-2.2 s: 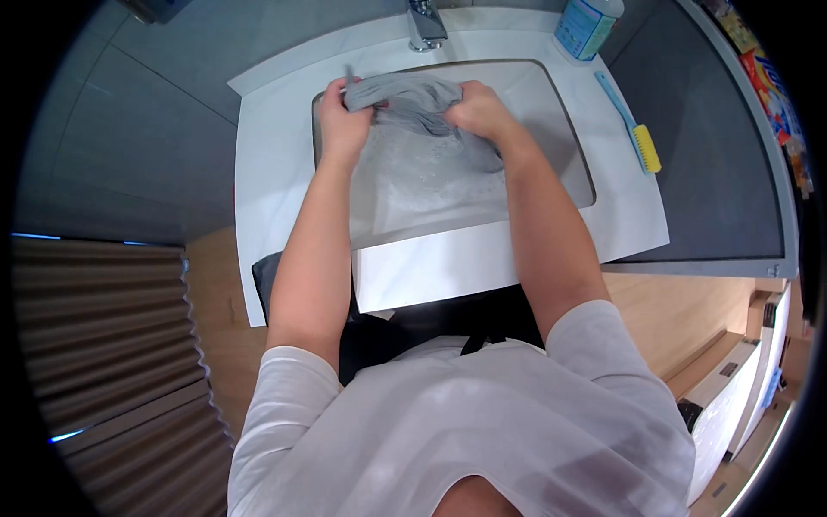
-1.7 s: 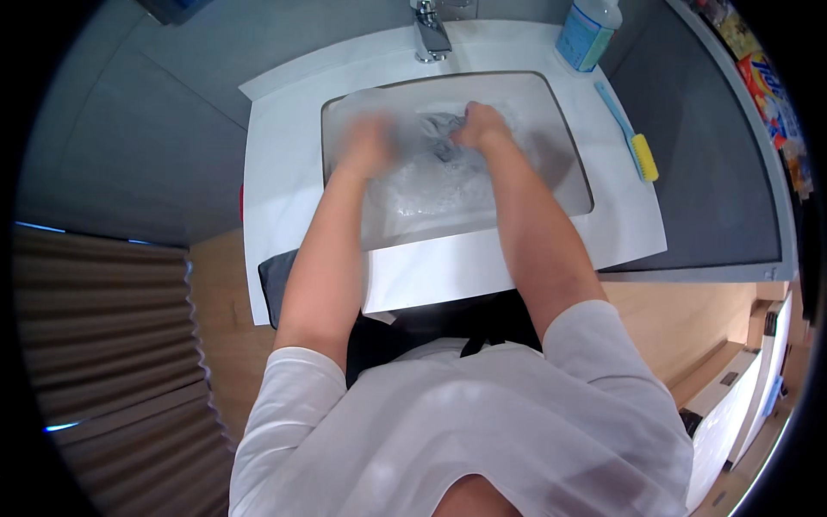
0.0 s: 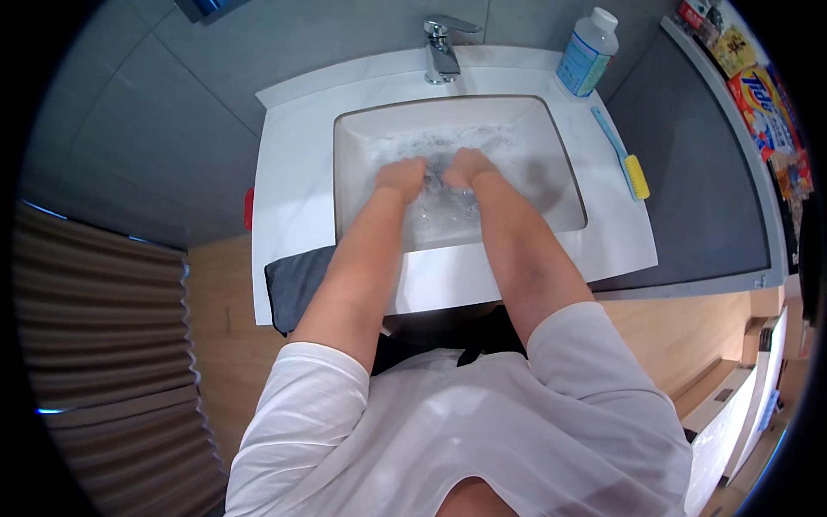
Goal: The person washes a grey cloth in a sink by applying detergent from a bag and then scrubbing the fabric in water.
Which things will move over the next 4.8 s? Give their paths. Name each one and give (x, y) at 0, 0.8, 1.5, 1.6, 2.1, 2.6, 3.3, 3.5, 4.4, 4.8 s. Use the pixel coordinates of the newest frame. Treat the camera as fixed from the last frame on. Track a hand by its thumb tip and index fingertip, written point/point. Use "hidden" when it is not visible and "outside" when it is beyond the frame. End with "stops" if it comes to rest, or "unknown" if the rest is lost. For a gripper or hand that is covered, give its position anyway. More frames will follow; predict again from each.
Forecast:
light grey cloth: (438, 176) (435, 152) (441, 163) (441, 171) (452, 154) (459, 168) (463, 157) (476, 156) (457, 172) (454, 165)
left hand: (419, 175)/(418, 168) (403, 159)/(416, 137) (416, 187)/(417, 166) (415, 179)/(411, 168) (439, 159)/(433, 162) (430, 159)/(442, 153) (430, 147)/(428, 152) (446, 174)/(454, 165) (433, 188)/(445, 167) (429, 150)/(422, 150)
right hand: (456, 176)/(461, 170) (459, 156)/(465, 127) (465, 166)/(466, 150) (468, 164)/(470, 158) (462, 151)/(468, 156) (473, 167)/(480, 162) (491, 151)/(486, 139) (486, 150)/(479, 141) (475, 182)/(460, 162) (481, 164)/(472, 154)

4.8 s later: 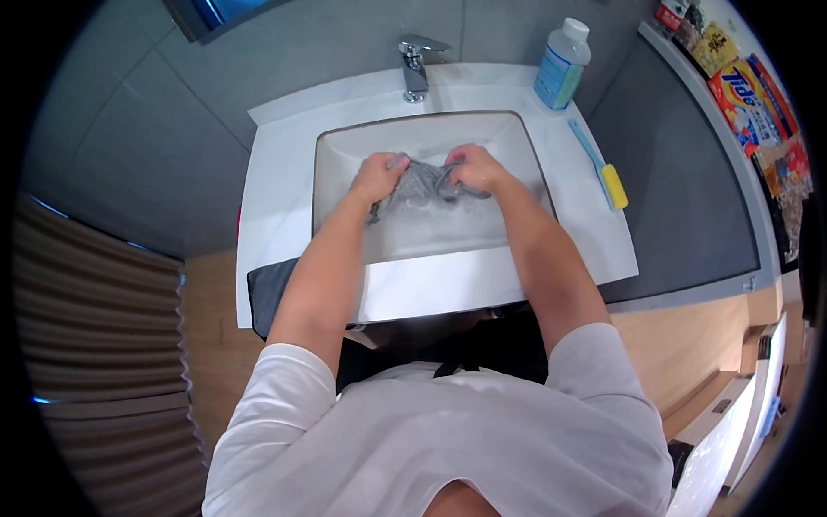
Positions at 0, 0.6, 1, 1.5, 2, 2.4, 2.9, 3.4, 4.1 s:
dark grey folded towel: (270, 291) (270, 291) (270, 291) (263, 289) (294, 303) (398, 299) (419, 295) (429, 299) (499, 275)
left hand: (404, 167)/(398, 167) (398, 181)/(400, 165) (414, 200)/(420, 178) (393, 165)/(394, 159) (367, 155)/(371, 147) (446, 139)/(445, 132) (401, 122)/(400, 124) (367, 143)/(373, 146) (372, 163)/(376, 168)
right hand: (455, 179)/(447, 170) (466, 180)/(458, 162) (456, 189)/(449, 166) (452, 166)/(452, 153) (464, 156)/(467, 155) (470, 154)/(471, 152) (444, 130)/(446, 130) (434, 135)/(436, 128) (467, 124)/(469, 118)

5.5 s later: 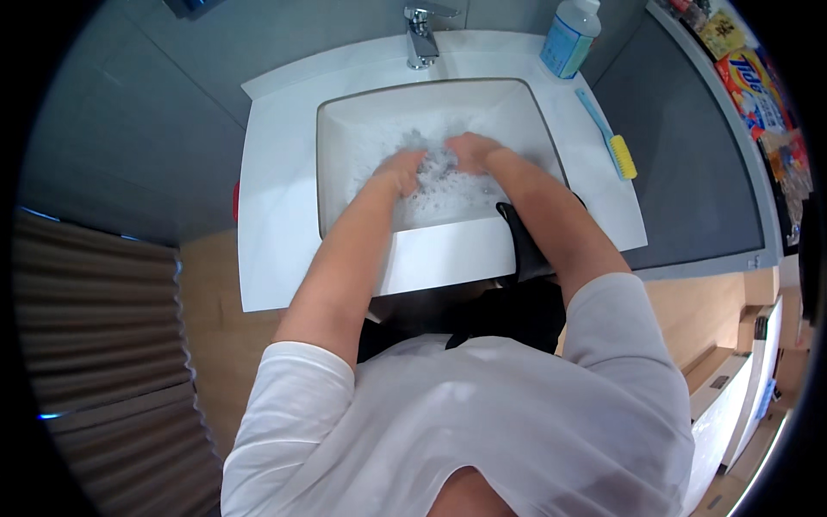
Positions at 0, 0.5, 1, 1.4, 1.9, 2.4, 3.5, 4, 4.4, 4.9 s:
light grey cloth: (437, 160) (450, 155) (429, 141) (428, 148) (433, 156) (432, 168) (432, 141) (437, 169) (440, 187) (432, 141)
left hand: (412, 184)/(426, 161) (419, 156)/(414, 148) (387, 154)/(389, 127) (404, 191)/(427, 159) (403, 171)/(423, 141) (415, 181)/(412, 171) (402, 153)/(413, 122) (415, 187)/(431, 156) (422, 201)/(431, 186) (403, 152)/(407, 133)
right hand: (452, 173)/(449, 154) (474, 151)/(459, 137) (469, 139)/(458, 125) (456, 171)/(440, 147) (452, 173)/(445, 140) (453, 184)/(455, 172) (458, 163)/(449, 126) (462, 197)/(440, 157) (457, 205)/(452, 192) (458, 148)/(452, 136)

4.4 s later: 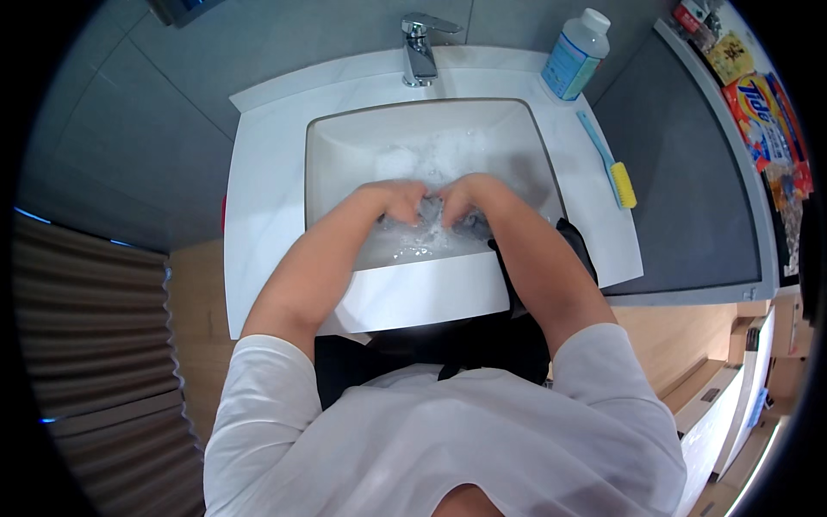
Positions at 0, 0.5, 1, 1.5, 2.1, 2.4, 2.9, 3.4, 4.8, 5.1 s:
light grey cloth: (433, 211) (426, 163) (430, 174) (432, 205) (428, 174) (425, 154) (429, 178) (431, 194) (409, 145) (400, 140)
left hand: (413, 224)/(424, 208) (395, 172)/(400, 152) (401, 195)/(418, 157) (405, 224)/(407, 210) (398, 187)/(400, 170) (382, 161)/(397, 139) (400, 199)/(418, 163) (407, 217)/(415, 200) (387, 134)/(395, 110) (379, 119)/(371, 105)
right hand: (450, 229)/(445, 214) (453, 169)/(446, 155) (457, 196)/(444, 158) (453, 225)/(455, 211) (454, 181)/(443, 167) (466, 167)/(443, 138) (450, 200)/(440, 166) (448, 218)/(453, 210) (410, 175)/(406, 129) (392, 175)/(396, 130)

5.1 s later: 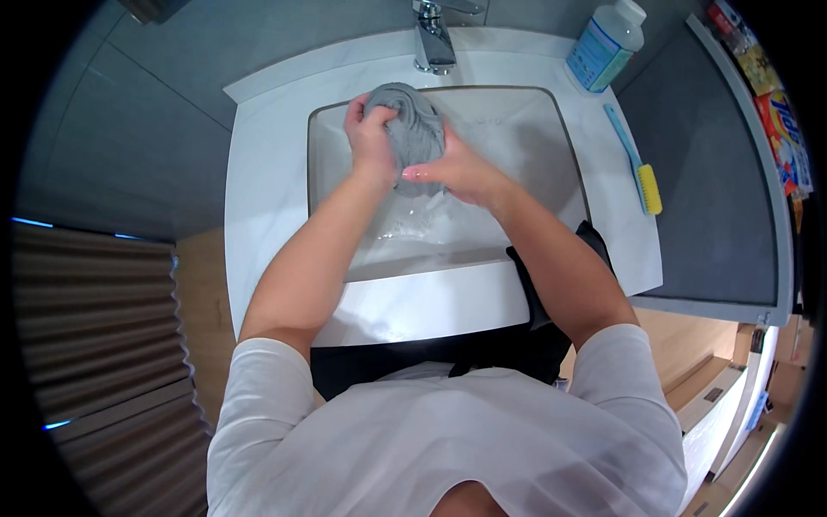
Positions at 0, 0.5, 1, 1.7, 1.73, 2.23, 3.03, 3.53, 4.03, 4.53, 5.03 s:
light grey cloth: (412, 133) (425, 142) (417, 146) (424, 157) (424, 157) (424, 162) (417, 159) (415, 157) (416, 167) (434, 174) (432, 148)
left hand: (388, 109)/(380, 93) (378, 86)/(432, 78) (398, 98)/(412, 92) (430, 123)/(416, 111) (430, 125)/(416, 112) (427, 130)/(419, 122) (370, 94)/(426, 85) (420, 104)/(420, 117) (422, 124)/(419, 129) (446, 106)/(429, 107) (432, 129)/(416, 120)
right hand: (405, 174)/(408, 121) (438, 161)/(417, 152) (433, 171)/(405, 159) (421, 189)/(413, 174) (420, 190)/(413, 176) (420, 193)/(419, 179) (440, 184)/(413, 190) (415, 185)/(411, 185) (407, 195)/(405, 189) (417, 163)/(426, 167) (441, 176)/(448, 150)

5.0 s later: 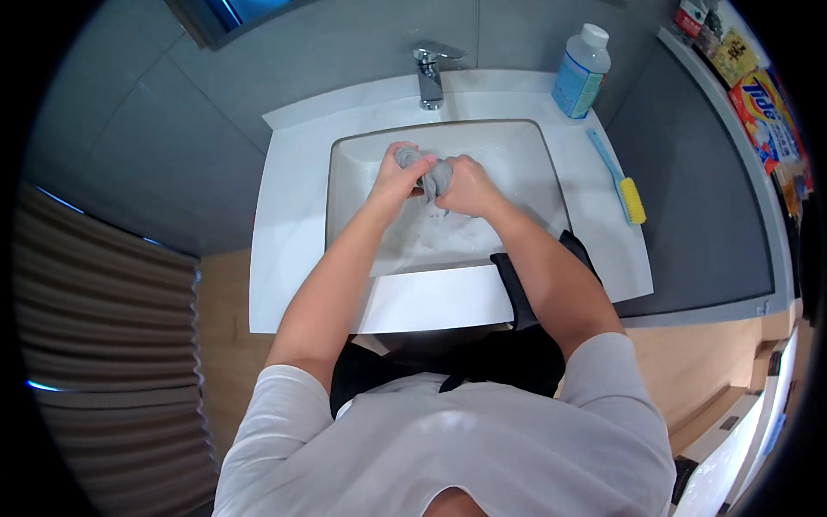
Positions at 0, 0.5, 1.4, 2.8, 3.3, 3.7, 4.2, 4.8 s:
light grey cloth: (430, 174) (432, 172) (432, 170) (430, 189) (444, 191) (446, 203) (444, 187) (438, 176)
left hand: (429, 157)/(418, 151) (414, 181)/(421, 142) (431, 178)/(420, 145) (409, 200)/(407, 171) (414, 205)/(403, 178) (411, 213)/(407, 198) (397, 190)/(387, 170) (393, 179)/(385, 170)
right hand: (439, 199)/(445, 177) (439, 198)/(436, 185) (444, 189)/(446, 166) (456, 216)/(450, 195) (476, 205)/(482, 195) (473, 199)/(480, 192) (493, 170)/(498, 169) (471, 179)/(479, 162)

